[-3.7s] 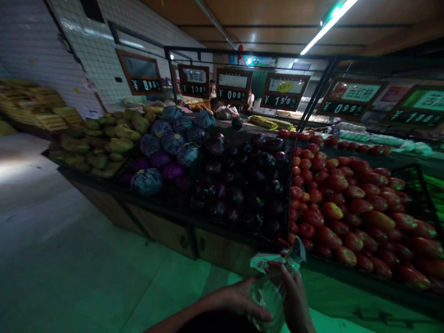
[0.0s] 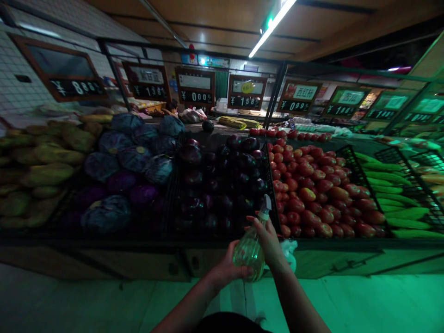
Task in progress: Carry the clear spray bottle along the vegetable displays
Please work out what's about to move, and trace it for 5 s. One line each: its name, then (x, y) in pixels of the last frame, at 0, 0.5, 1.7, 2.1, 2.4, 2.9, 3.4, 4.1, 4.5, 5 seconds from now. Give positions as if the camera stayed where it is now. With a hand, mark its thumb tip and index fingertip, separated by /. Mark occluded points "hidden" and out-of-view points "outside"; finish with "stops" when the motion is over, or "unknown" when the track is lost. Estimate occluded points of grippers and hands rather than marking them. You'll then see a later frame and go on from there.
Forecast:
clear spray bottle: (252, 248) (231, 239) (244, 235) (246, 228) (254, 210) hidden hidden (189, 234) (236, 218) (259, 205)
round dark purple eggplant: (192, 204) (192, 204) (199, 202) (204, 173) (210, 141) (207, 141) stops
left hand: (251, 270)/(244, 243) (232, 261)/(226, 237) (204, 210)/(197, 193) (211, 182)/(199, 164) (216, 150)/(207, 134) (217, 147)/(208, 136) (208, 149)/(206, 145) (198, 244)/(180, 237) (242, 234)/(231, 213) (264, 223)/(256, 200)
right hand: (254, 216)/(255, 213) (228, 209)/(230, 207) (238, 211)/(237, 207) (241, 206)/(238, 203) (250, 206)/(246, 203) unknown

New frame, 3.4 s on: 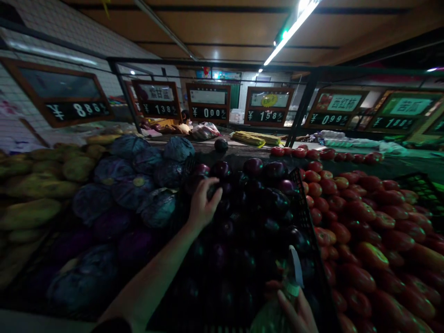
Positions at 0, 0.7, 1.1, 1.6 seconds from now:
clear spray bottle: hidden outside (272, 327) (312, 305)
left hand: (222, 191)/(219, 182) outside outside/(258, 298) outside/(299, 280)

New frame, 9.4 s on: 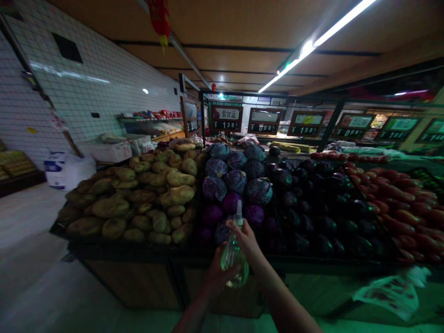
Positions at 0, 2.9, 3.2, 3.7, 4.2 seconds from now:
clear spray bottle: (235, 254) (238, 206) (245, 205) (232, 200) (233, 191)
left hand: (236, 264)/(229, 243) (242, 219)/(234, 210) (242, 217)/(239, 212) (234, 214)/(233, 213) unknown
right hand: (232, 221)/(233, 224) (229, 183)/(232, 187) (246, 179)/(246, 185) (221, 179)/(224, 184) (222, 172)/(225, 176)

